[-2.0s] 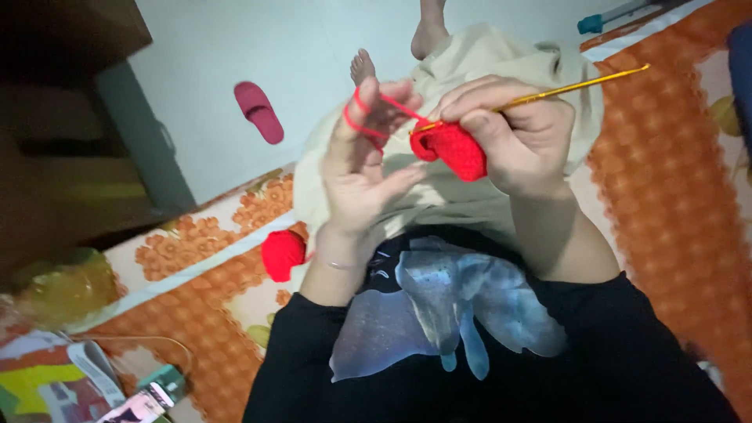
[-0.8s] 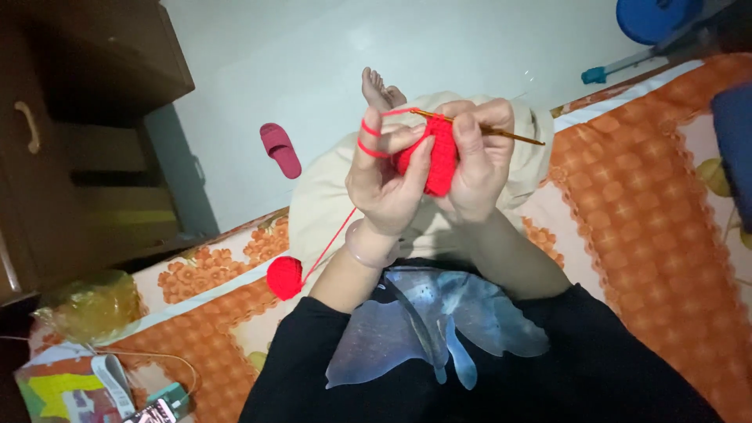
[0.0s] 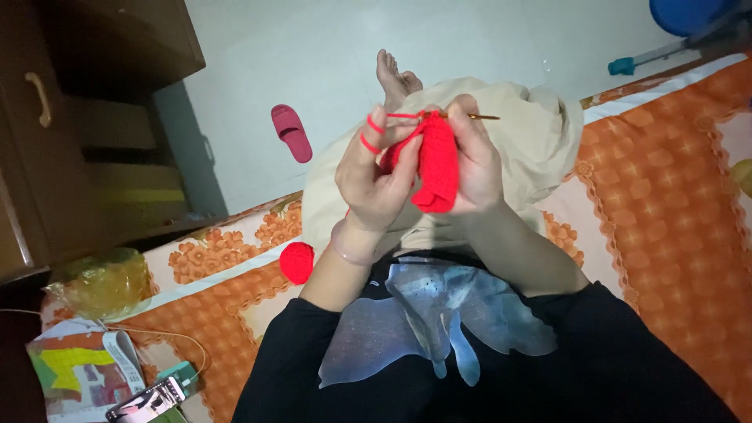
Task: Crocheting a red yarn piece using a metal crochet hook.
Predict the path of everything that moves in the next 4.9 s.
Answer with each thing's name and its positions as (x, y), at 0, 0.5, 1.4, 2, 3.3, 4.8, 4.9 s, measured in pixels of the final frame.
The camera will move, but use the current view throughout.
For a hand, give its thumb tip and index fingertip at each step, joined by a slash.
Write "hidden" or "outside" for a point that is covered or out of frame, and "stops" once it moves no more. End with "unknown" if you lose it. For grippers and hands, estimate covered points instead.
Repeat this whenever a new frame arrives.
gold metal crochet hook: (458, 116) (484, 126) (490, 134) (474, 128) (493, 112) stops
red crocheted piece: (430, 165) (418, 171) (395, 191) (413, 164) (419, 175) (423, 179) (424, 179)
left hand: (421, 134)/(382, 105) (411, 146)/(361, 77) (389, 161)/(387, 97) (415, 146)/(388, 102) (411, 153)/(389, 100) (406, 155)/(395, 110) (406, 155)/(396, 111)
right hand: (449, 107)/(451, 121) (450, 126)/(450, 122) (456, 140)/(449, 136) (450, 129)/(446, 128) (467, 119)/(458, 119) (469, 124)/(463, 123) (470, 125)/(462, 123)

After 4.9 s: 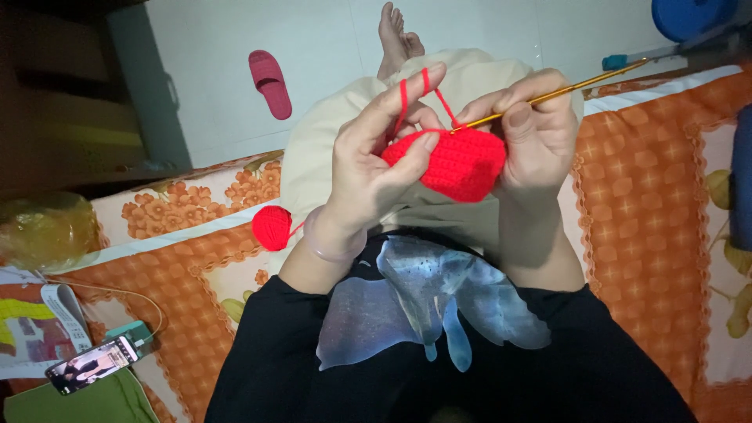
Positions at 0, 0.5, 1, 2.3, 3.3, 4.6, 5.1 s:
gold metal crochet hook: (550, 94) (557, 110) (521, 165) (544, 156) (583, 200) (555, 221) (529, 181)
red crocheted piece: (452, 163) (450, 165) (440, 160) (428, 156) (506, 216) (489, 250) (490, 225)
left hand: (434, 133)/(431, 78) (430, 131)/(429, 78) (425, 127)/(420, 74) (421, 110)/(415, 77) (512, 192)/(514, 187) (482, 228)/(458, 165) (475, 213)/(473, 207)
right hand: (519, 106)/(505, 102) (513, 115)/(507, 111) (488, 143)/(473, 138) (515, 156)/(501, 143) (537, 188)/(541, 183) (523, 213)/(516, 206) (527, 177)/(512, 169)

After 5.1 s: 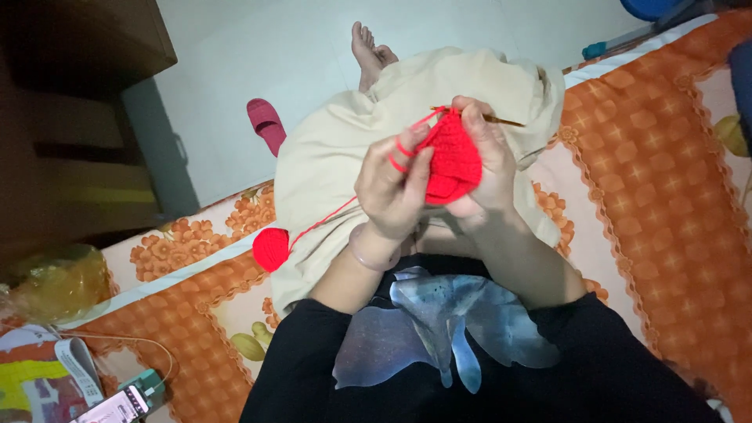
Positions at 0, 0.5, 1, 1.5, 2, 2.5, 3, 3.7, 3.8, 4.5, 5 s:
gold metal crochet hook: (478, 115) (478, 157) (496, 164) (510, 169) (505, 172) (506, 171) (519, 163) (486, 135) (487, 140) (503, 111) (520, 108)
red crocheted piece: (449, 160) (415, 174) (415, 185) (408, 194) (424, 181) (424, 183) (410, 202) (418, 168) (422, 173) (438, 170) (438, 172)
left hand: (431, 149)/(421, 134) (414, 150)/(356, 94) (405, 159)/(369, 105) (406, 165)/(400, 99) (424, 159)/(391, 104) (418, 162)/(377, 116) (409, 167)/(416, 108) (423, 148)/(399, 103) (430, 148)/(403, 101) (422, 151)/(403, 103) (422, 154)/(406, 110)
right hand: (474, 110)/(461, 108) (430, 155)/(434, 144) (454, 158)/(442, 155) (455, 161)/(447, 165) (460, 163)/(452, 154) (465, 161)/(457, 156) (474, 162)/(458, 162) (461, 139)/(453, 143) (454, 142)/(449, 144) (489, 112)/(475, 124) (487, 116)/(477, 129)

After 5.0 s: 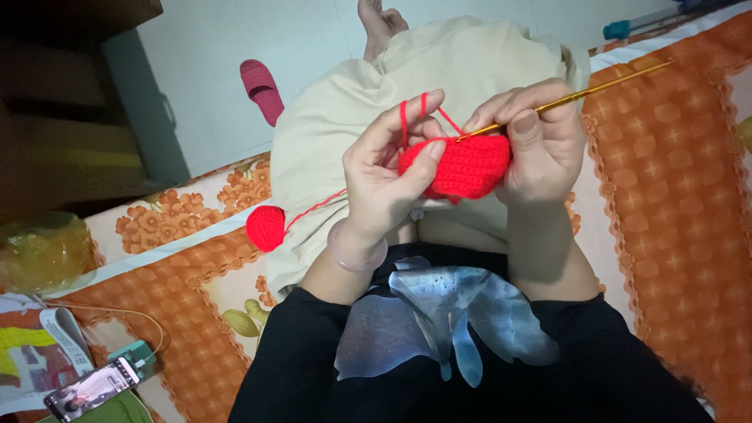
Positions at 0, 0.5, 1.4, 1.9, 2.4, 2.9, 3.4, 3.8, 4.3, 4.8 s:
gold metal crochet hook: (565, 100) (582, 132) (529, 102) (523, 104) (554, 90) (577, 106) (524, 173) (524, 168) (550, 176) (531, 134)
red crocheted piece: (461, 167) (455, 165) (460, 165) (454, 164) (457, 164) (455, 163) (440, 153) (464, 163) (445, 160) (451, 158)
left hand: (443, 144)/(430, 92) (449, 147)/(435, 98) (448, 141)/(430, 89) (444, 141)/(427, 90) (435, 140)/(429, 98) (435, 140)/(426, 100) (431, 133)/(410, 89) (451, 133)/(431, 83) (428, 130)/(413, 88) (436, 126)/(432, 102)
right hand: (525, 107)/(508, 120) (503, 131)/(490, 132) (517, 101)/(499, 110) (511, 106)/(490, 111) (516, 103)/(504, 97) (509, 117)/(506, 109) (478, 143)/(465, 135) (486, 149)/(483, 130) (500, 165)/(487, 151) (519, 130)/(500, 132)

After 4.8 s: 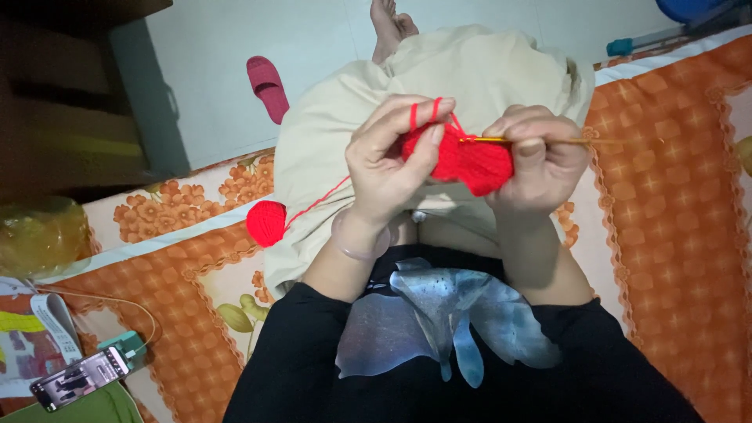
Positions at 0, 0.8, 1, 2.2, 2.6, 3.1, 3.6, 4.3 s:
gold metal crochet hook: (543, 141) (603, 151) (587, 165) (569, 120) (540, 109) (547, 118) (525, 128) (539, 160)
red crocheted piece: (463, 160) (490, 155) (481, 157) (484, 152) (489, 144) (483, 149) (459, 159) (452, 166)
left hand: (450, 128)/(448, 104) (438, 165)/(442, 162) (430, 185)/(426, 193) (471, 141)/(448, 77) (481, 135)/(475, 108) (458, 134)/(459, 110) (446, 135)/(421, 72) (463, 147)/(427, 72)
right hand: (531, 136)/(512, 138) (548, 131)/(539, 125) (522, 141)/(514, 138) (536, 114)/(520, 107) (531, 101)/(518, 89) (525, 112)/(510, 101) (506, 125)/(489, 115) (497, 148)/(485, 138)

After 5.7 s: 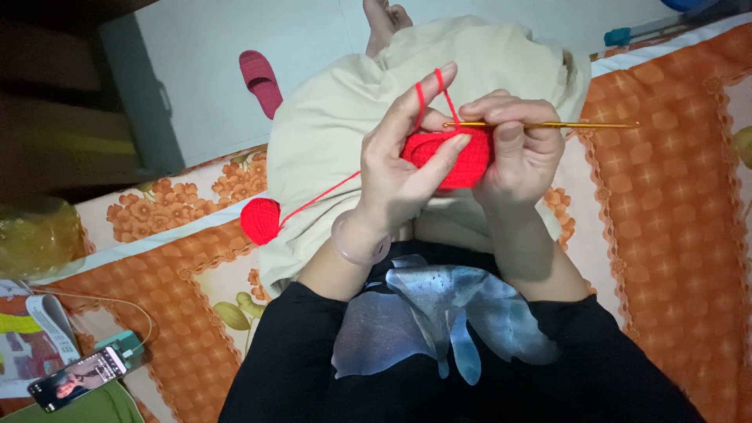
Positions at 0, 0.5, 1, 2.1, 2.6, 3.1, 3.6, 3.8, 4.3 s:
gold metal crochet hook: (541, 125) (557, 107) (569, 100) (541, 103) (556, 100) (566, 109) (533, 171) (525, 185) (549, 180)
red crocheted piece: (449, 159) (464, 161) (452, 162) (464, 167) (464, 170) (463, 171) (448, 154) (455, 153) (459, 164)
left hand: (462, 136)/(438, 75) (455, 134)/(442, 75) (445, 132)/(433, 82) (450, 143)/(439, 79) (448, 141)/(440, 88) (446, 141)/(440, 88) (448, 133)/(424, 76) (447, 134)/(413, 75) (448, 130)/(433, 73)
right hand: (510, 121)/(491, 121) (534, 108)/(513, 111) (534, 107)/(517, 107) (520, 110)/(499, 111) (523, 115)/(507, 116) (527, 117)/(507, 117) (488, 151)/(477, 135) (498, 150)/(483, 137) (515, 159)/(501, 147)

